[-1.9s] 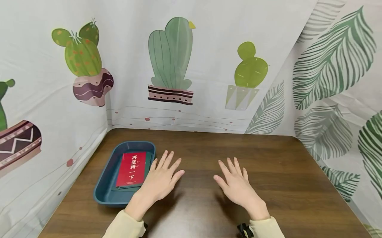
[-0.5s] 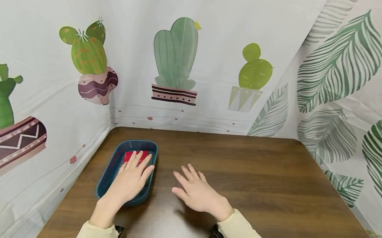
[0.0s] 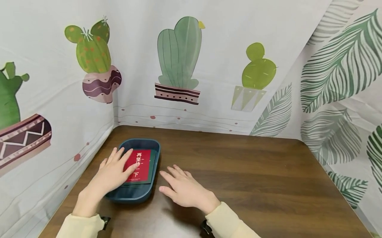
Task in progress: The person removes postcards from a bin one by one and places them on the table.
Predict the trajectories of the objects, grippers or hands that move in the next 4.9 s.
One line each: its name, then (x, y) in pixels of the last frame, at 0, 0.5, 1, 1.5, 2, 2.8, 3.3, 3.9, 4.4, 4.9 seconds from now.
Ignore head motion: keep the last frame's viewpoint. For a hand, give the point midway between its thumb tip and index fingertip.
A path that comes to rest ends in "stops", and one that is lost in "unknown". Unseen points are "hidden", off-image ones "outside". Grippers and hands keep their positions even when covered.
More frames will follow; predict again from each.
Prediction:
left hand: (132, 157) (118, 153) (113, 157) (113, 159) (114, 159) stops
right hand: (156, 179) (153, 175) (149, 170) (142, 166) (136, 168) (130, 161) (133, 163) stops

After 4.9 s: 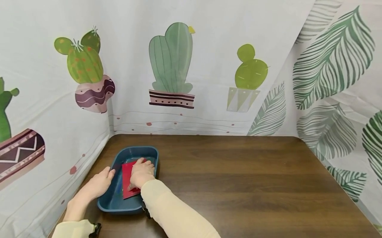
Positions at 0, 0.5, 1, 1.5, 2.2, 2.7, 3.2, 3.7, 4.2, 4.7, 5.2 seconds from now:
red postcard with one vertical line of large characters: (128, 179) (128, 181) (129, 176) (131, 166) (156, 158) (175, 161) (176, 167) (174, 172) (171, 175) (169, 175) (167, 176)
right hand: (132, 172) (133, 172) (131, 171) (132, 161) (157, 150) (175, 151) (178, 158) (178, 161) (181, 162) (179, 162) (168, 158)

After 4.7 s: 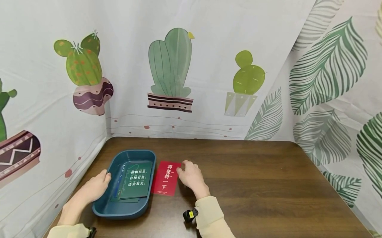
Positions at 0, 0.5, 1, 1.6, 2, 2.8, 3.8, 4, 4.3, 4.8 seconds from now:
green postcard with white text: (135, 180) (135, 180) (135, 180) (135, 180) (135, 180) (124, 181) (124, 180) (124, 175) (133, 166) (155, 158)
right hand: (176, 165) (166, 161) (151, 158) (118, 172) (118, 180) (126, 176) (129, 165) (128, 162) (136, 157) (157, 150)

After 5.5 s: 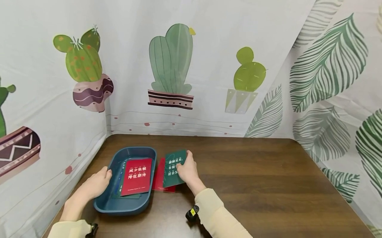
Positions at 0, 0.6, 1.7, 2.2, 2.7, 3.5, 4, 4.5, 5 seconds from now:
green postcard with white text: (174, 169) (173, 172) (176, 175) stops
right hand: (179, 156) (179, 159) (177, 165) (178, 164) (171, 160) (139, 162) (132, 170) (127, 171) (126, 172)

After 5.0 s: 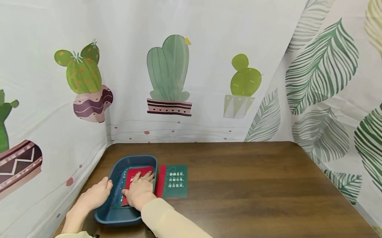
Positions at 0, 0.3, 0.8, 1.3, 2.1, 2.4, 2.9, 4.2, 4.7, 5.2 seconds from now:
red postcard with two rows of large characters: (132, 181) (131, 182) (129, 183) (127, 186) (126, 175) (133, 166) (162, 161) (179, 178) stops
right hand: (127, 181) (128, 181) (128, 182) (129, 176) (126, 171) (134, 162) (163, 157) (182, 170) (184, 171) (187, 172)

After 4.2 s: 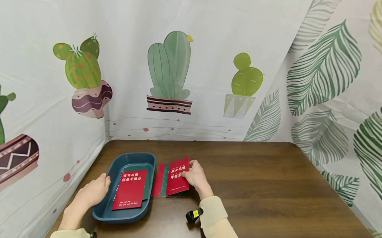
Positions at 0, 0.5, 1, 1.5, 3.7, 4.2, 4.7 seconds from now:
red postcard with small Chinese and English text: (130, 190) (130, 190) (130, 190) (130, 190) (130, 190) (124, 198) (125, 195)
right hand: (181, 168) (183, 169) (185, 171) (183, 176) (125, 186) (128, 179) (126, 183)

